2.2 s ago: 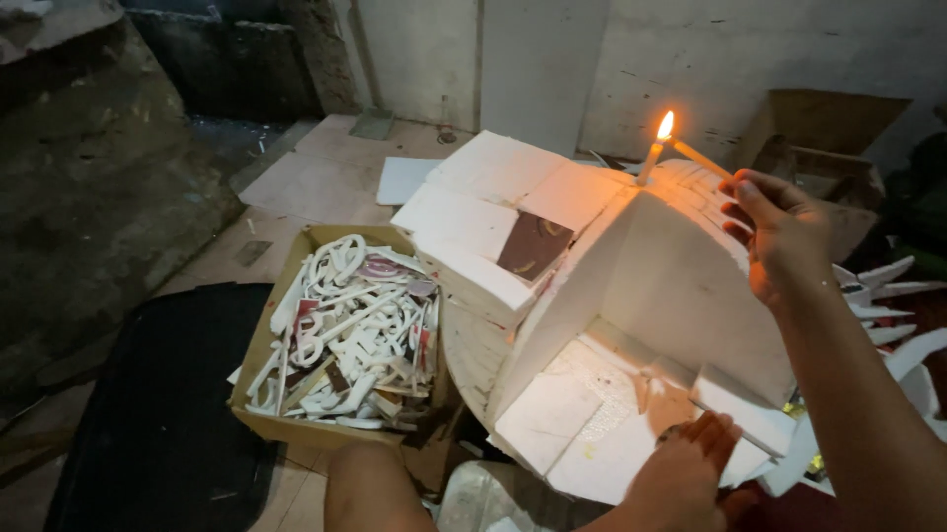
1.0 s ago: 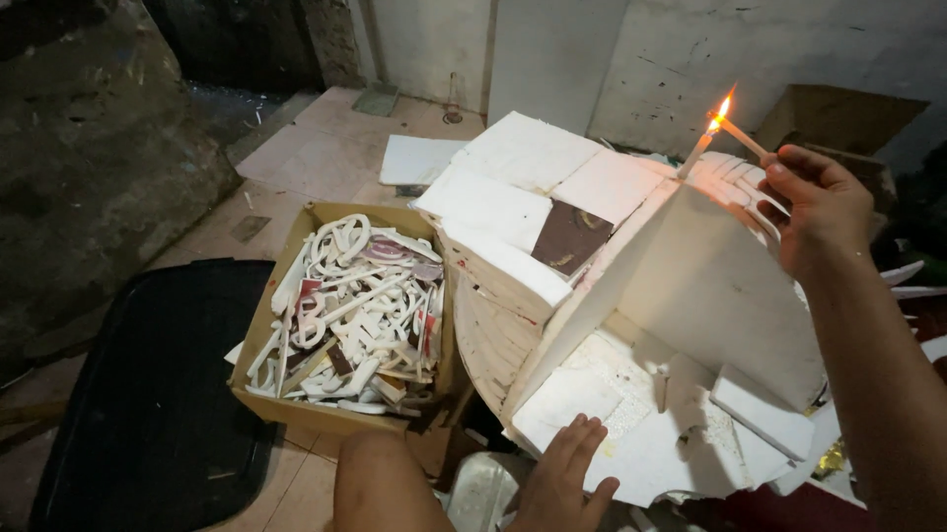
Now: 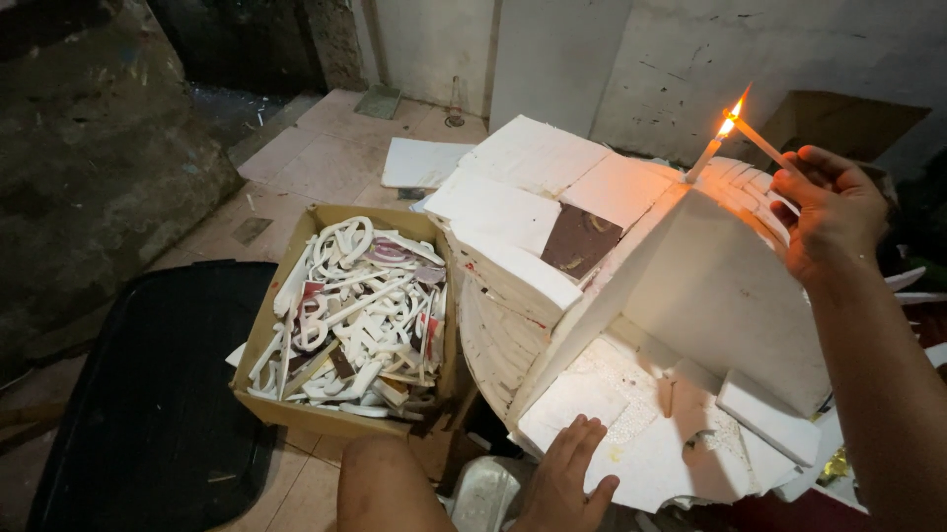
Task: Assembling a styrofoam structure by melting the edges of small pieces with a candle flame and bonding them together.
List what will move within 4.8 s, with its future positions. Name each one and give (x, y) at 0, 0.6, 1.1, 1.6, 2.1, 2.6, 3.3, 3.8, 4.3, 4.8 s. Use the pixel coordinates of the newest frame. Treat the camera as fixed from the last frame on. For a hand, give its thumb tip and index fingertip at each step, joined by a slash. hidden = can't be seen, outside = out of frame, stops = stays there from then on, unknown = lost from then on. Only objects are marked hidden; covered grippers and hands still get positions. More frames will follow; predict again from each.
glue stick with burnt tip: (761, 143) (767, 141) (758, 141) (766, 141) (770, 144) (775, 146) (776, 142) (785, 138) (775, 142) (773, 143)
right hand: (788, 174)/(808, 153) (800, 168)/(803, 156) (801, 162)/(793, 159) (804, 163)/(797, 157) (809, 165)/(801, 161) (814, 166)/(804, 162) (816, 162)/(810, 158) (810, 170)/(830, 157) (801, 169)/(814, 160) (800, 171)/(812, 158)

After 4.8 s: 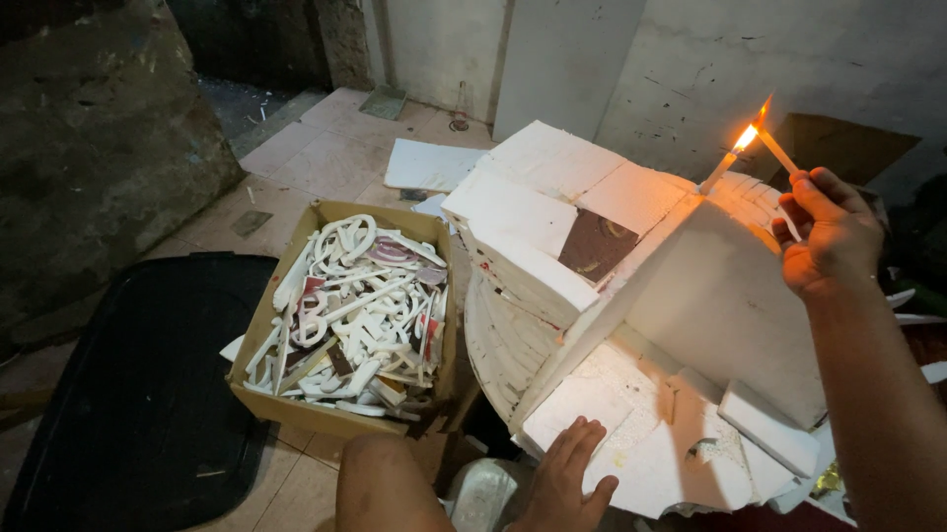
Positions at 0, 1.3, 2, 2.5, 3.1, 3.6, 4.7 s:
glue stick with burnt tip: (781, 157) outside outside (866, 529) (878, 530) outside outside
small white styrofoam piece: hidden outside outside outside outside outside (766, 461)
left hand: (610, 484)/(603, 434) (593, 443)/(583, 395) (720, 390)/(707, 378) (746, 401)/(734, 391) (755, 417)/(734, 398) outside (746, 466)/(772, 434)
right hand: (807, 185)/(819, 173) outside outside outside outside outside outside

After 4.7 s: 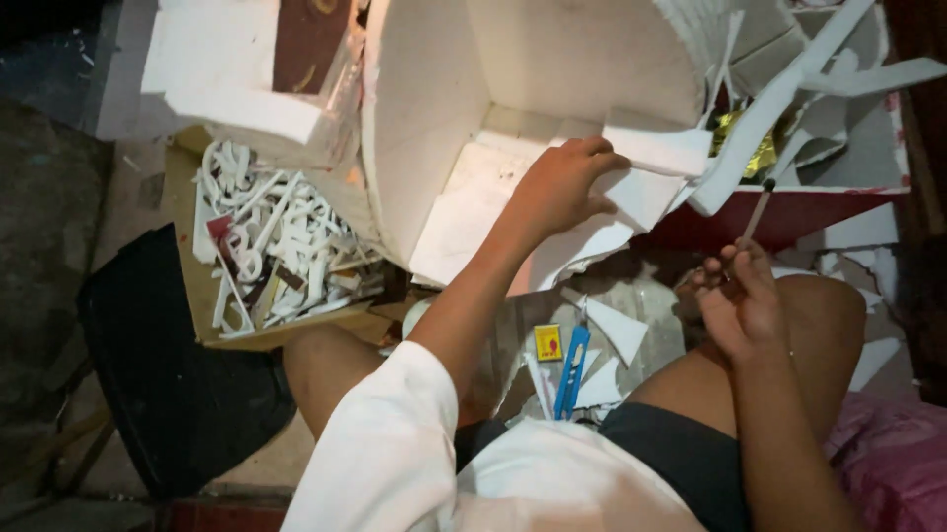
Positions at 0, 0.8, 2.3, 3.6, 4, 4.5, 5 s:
glue stick with burnt tip: (756, 216) (776, 223) (671, 272) (715, 197) (714, 205) stops
small white styrofoam piece: (639, 195) (637, 205) (588, 189) (635, 181) (637, 187) stops
left hand: (604, 216)/(620, 169) (598, 219)/(629, 171) (586, 176)/(580, 175) (593, 183)/(596, 166) (592, 185)/(592, 178) stops
right hand: (745, 256)/(742, 242) (744, 246)/(747, 235) (626, 296)/(642, 283) (662, 192)/(678, 193) (664, 196)/(676, 202) (668, 196)/(674, 205) (671, 197)/(672, 213)

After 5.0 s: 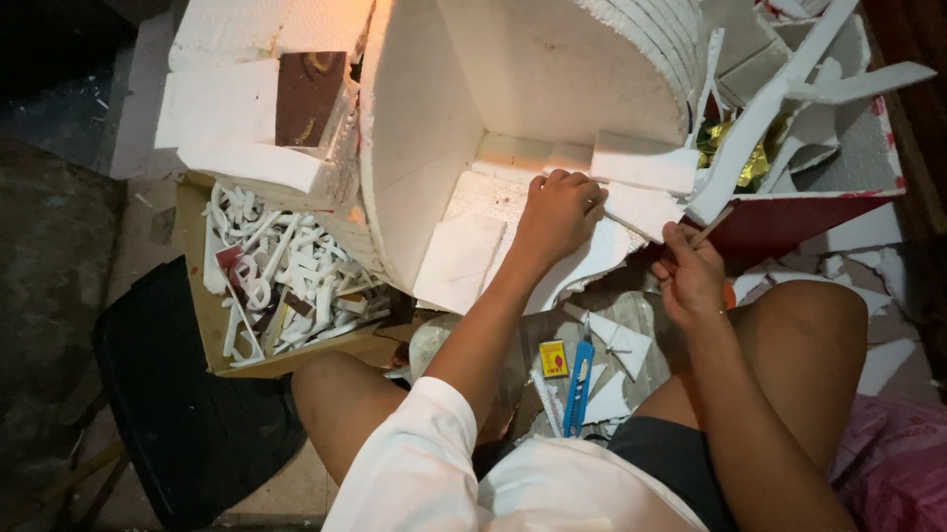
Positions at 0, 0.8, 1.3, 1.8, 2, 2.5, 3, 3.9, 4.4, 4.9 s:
glue stick with burnt tip: (712, 226) (765, 213) (745, 226) (740, 241) (736, 240) (679, 239) (661, 236) (671, 232) (677, 225) (669, 221)
small white styrofoam piece: (641, 210) (651, 214) (649, 215) (657, 215) (656, 212) (622, 176) (614, 175) stops
left hand: (598, 212)/(599, 205) (643, 226)/(623, 209) (654, 239)/(627, 202) (673, 241)/(634, 205) (671, 236)/(634, 192) (641, 187)/(606, 168) (638, 179)/(599, 167) (629, 184)/(602, 170) stops
right hand: (670, 218)/(673, 233) (742, 233)/(748, 223) (766, 257)/(768, 242) (759, 270)/(762, 256) (754, 270)/(756, 255) (714, 251)/(696, 244) (694, 240)/(684, 242) (698, 239)/(690, 223) (704, 226)/(695, 214) (692, 213)/(704, 218)

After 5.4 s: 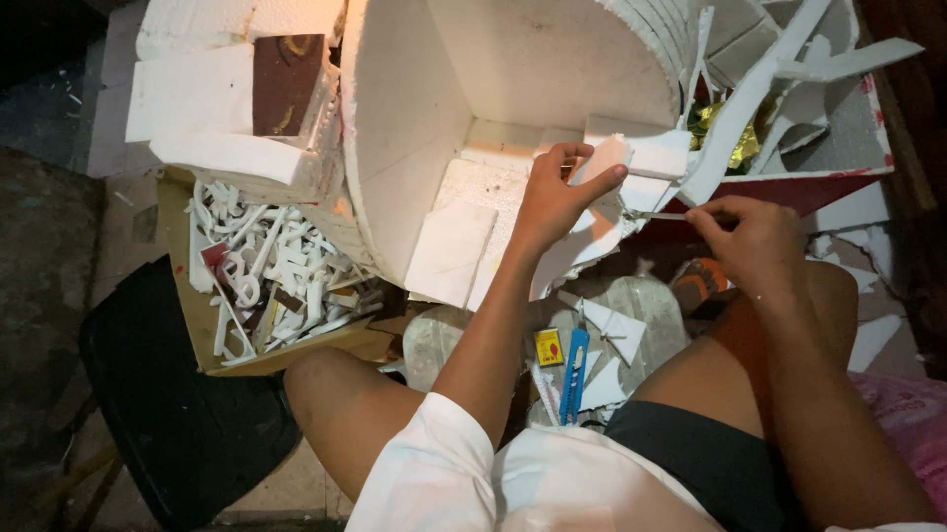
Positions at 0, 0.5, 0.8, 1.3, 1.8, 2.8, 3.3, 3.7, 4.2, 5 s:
glue stick with burnt tip: (663, 216) (742, 166) (733, 189) (735, 199) (733, 200) (736, 204) (727, 208) (727, 207) (721, 205) (709, 208)
small white styrofoam piece: (602, 164) (619, 174) (649, 193) (653, 200) (659, 198) (639, 194) stops
left hand: (619, 173)/(591, 157) (642, 190)/(600, 161) (658, 219)/(621, 172) (657, 225)/(622, 183) (648, 202)/(618, 177) (630, 212)/(584, 176) (575, 184)/(568, 182) (575, 180)/(567, 182) (581, 186)/(570, 188) (586, 192)/(573, 199)
right hand: (696, 216)/(706, 211) (774, 178)/(765, 180) (766, 202)/(752, 206) (764, 213)/(753, 217) (766, 212)/(752, 214) (762, 216)/(752, 216) (756, 218)/(742, 215) (755, 217)/(740, 215) (750, 216)/(736, 213) (740, 218)/(728, 216)

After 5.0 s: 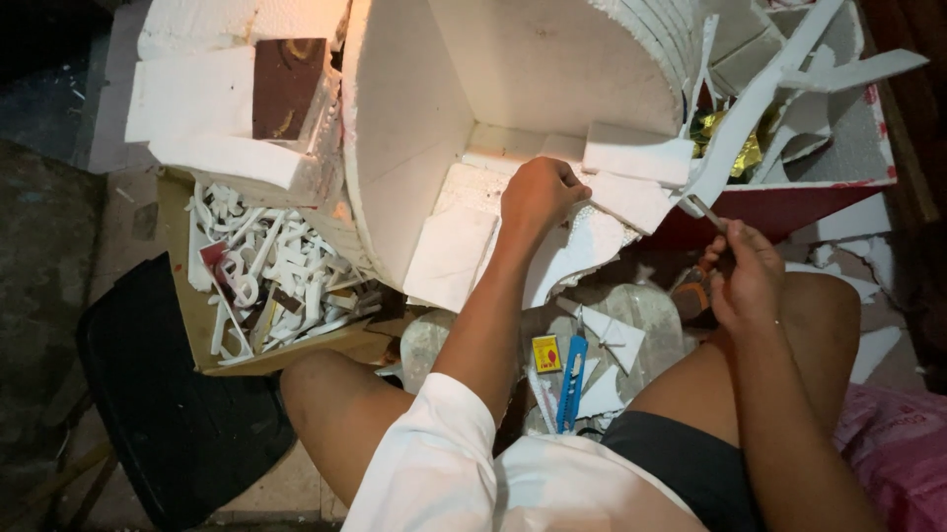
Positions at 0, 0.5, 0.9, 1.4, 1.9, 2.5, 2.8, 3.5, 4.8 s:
glue stick with burnt tip: (709, 214) (698, 198) (669, 197) (673, 203) (766, 174) (792, 180) (714, 185) (642, 168) (638, 169)
small white styrofoam piece: (632, 201) (633, 202) (633, 200) (631, 206) (634, 198) (634, 198) (634, 198) (614, 195) (611, 201)
left hand: (587, 196)/(574, 203) (583, 197)/(583, 182) (600, 198)/(586, 187) (594, 190)/(583, 187) (633, 218)/(619, 158) (608, 268)/(602, 269) (565, 195)/(570, 173) (578, 194)/(575, 196) (570, 184)/(570, 185)
right hand: (739, 225)/(728, 223) (730, 213)/(713, 208) (710, 210)/(690, 210) (714, 213)/(692, 211) (806, 196)/(797, 189) (815, 207)/(836, 187) (744, 200)/(753, 187) (672, 177)/(677, 175) (668, 180)/(671, 179)

